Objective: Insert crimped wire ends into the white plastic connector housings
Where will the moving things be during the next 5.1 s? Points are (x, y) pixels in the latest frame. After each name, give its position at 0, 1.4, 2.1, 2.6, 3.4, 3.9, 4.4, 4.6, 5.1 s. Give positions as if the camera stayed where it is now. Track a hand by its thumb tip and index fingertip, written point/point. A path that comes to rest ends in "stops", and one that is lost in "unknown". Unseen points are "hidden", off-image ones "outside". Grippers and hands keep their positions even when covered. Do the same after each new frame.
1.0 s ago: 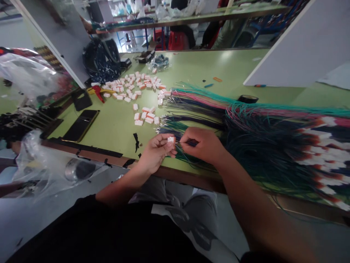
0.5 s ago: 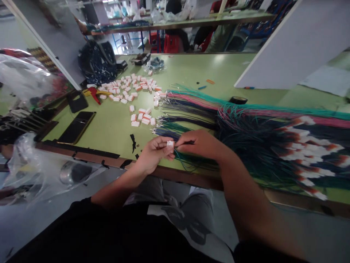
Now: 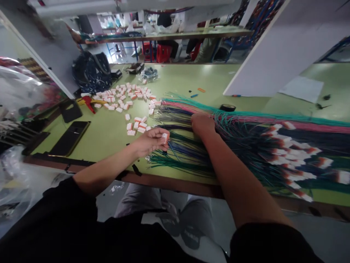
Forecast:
black crimped wire: (190, 127) (171, 135) (167, 136) hidden hidden hidden hidden hidden hidden
gray crimped wire: hidden hidden hidden (193, 115) (204, 110) (178, 122) (172, 130) stops
right hand: (195, 120)/(192, 120) (175, 133)/(175, 136) (169, 137)/(169, 141) (196, 116)/(192, 117) (203, 108)/(201, 106) (182, 125)/(179, 121) (175, 132)/(176, 135) stops

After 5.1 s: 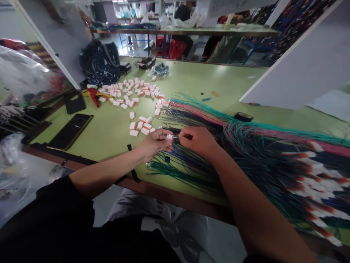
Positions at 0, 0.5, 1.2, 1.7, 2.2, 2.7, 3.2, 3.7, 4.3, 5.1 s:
pink crimped wire: hidden hidden (212, 118) (220, 118) (251, 120) (175, 134) (179, 135) (178, 135) stops
right hand: (182, 138)/(181, 142) (177, 140)/(177, 145) (216, 121)/(212, 121) (222, 117)/(218, 119) (253, 111)/(246, 112) (178, 133)/(174, 134) (184, 135)/(184, 137) (183, 135)/(181, 139) (178, 136)/(176, 139) (179, 138)/(179, 141)

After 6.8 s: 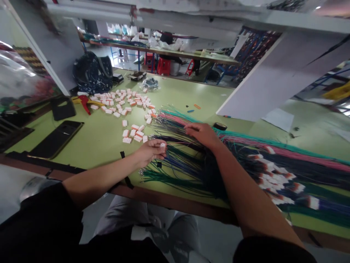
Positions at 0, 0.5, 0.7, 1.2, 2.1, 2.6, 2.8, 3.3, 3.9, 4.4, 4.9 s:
white connector housing: (163, 145) (162, 146) (162, 145) (163, 146) (162, 147) (166, 144) (172, 133) (191, 119) (211, 129) (206, 130) (200, 128)
teal crimped wire: (184, 127) (171, 143) (169, 145) (169, 146) (166, 147) hidden hidden hidden hidden hidden hidden
left hand: (169, 149)/(165, 144) (169, 150)/(165, 144) (169, 150)/(165, 144) (169, 151)/(165, 144) (170, 151)/(165, 145) (168, 147)/(168, 140) (172, 138)/(173, 132) (198, 129)/(198, 134) (206, 141)/(203, 147) (202, 145)/(199, 144) (195, 141)/(193, 139)
right hand: (186, 129)/(183, 129) (174, 143)/(172, 147) (174, 144)/(173, 149) (173, 143)/(171, 148) (169, 145)/(167, 150) (167, 151)/(168, 147) (175, 147)/(177, 150) (187, 142)/(185, 144) (208, 126)/(211, 135) (204, 129)/(206, 135) (216, 126)/(212, 127)

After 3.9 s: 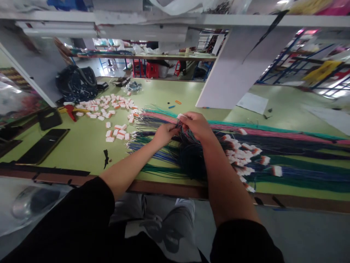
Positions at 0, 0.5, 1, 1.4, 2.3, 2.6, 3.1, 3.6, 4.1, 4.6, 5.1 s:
white connector housing: (181, 117) (180, 120) (175, 119) (174, 116) (179, 115) (179, 116) (181, 116) (183, 119) (191, 119) (186, 120) (184, 120)
black tape roll: (196, 116) (196, 116) (195, 116) (185, 120) (182, 130) (181, 131) (177, 122) (170, 122) (181, 132) (185, 130) (182, 132)
left hand: (179, 129)/(177, 134) (178, 134)/(175, 133) (173, 131)/(171, 130) (172, 129)/(170, 128) (173, 132)/(174, 128) (175, 128)/(174, 129) (178, 126)/(175, 129) (181, 130)/(176, 130) (180, 129)/(178, 128) (177, 129)/(181, 129) (178, 130)/(180, 130)
right hand: (178, 115)/(182, 122) (177, 119)/(180, 124) (194, 117)/(192, 118) (187, 118)/(184, 122) (181, 129)/(179, 132) (180, 129)/(178, 133) (180, 124)/(176, 127) (177, 129)/(174, 125) (183, 123)/(183, 124) (177, 131)/(178, 126) (178, 130)/(179, 136)

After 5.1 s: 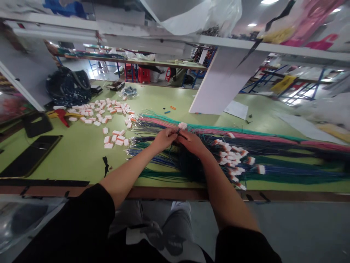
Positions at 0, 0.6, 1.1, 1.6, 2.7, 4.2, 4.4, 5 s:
white connector housing: (182, 126) (176, 127) (198, 125) hidden hidden hidden hidden hidden
black tape roll: (180, 137) hidden hidden hidden hidden (182, 119) stops
left hand: (177, 135)/(179, 136) (178, 133)/(178, 135) (190, 134)/(191, 134) (211, 152)/(210, 152) (174, 146)/(174, 136) (116, 145)/(119, 142) unknown
right hand: (177, 136)/(177, 141) (178, 140)/(178, 143) (192, 175)/(188, 179) (219, 225)/(208, 221) (195, 215)/(185, 204) (161, 140)/(159, 136) (155, 165)/(152, 165) (156, 160)/(153, 160)

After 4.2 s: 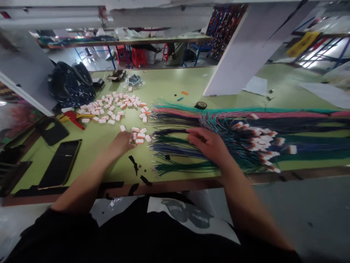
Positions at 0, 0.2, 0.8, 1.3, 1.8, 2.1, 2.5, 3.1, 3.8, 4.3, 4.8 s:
white connector housing: hidden hidden (126, 143) (128, 143) (158, 165) (162, 167) (161, 163) (162, 163) (164, 169) (164, 176) (157, 165)
dark green crimped wire: hidden hidden (179, 155) (171, 155) (172, 161) (175, 166) (170, 167) (170, 167) (167, 169) (172, 174) hidden
blue crimped wire: hidden hidden hidden hidden hidden hidden hidden hidden hidden (184, 149) (163, 164)
right hand: (188, 136)/(183, 130) (182, 161)/(178, 160) (182, 155)/(179, 156) (175, 155)/(172, 156) (176, 163)/(173, 162) (179, 167)/(175, 167) (174, 168)/(171, 171) (174, 168)/(173, 172) (170, 170)/(169, 175) (186, 151)/(184, 153) (168, 164)/(164, 166)

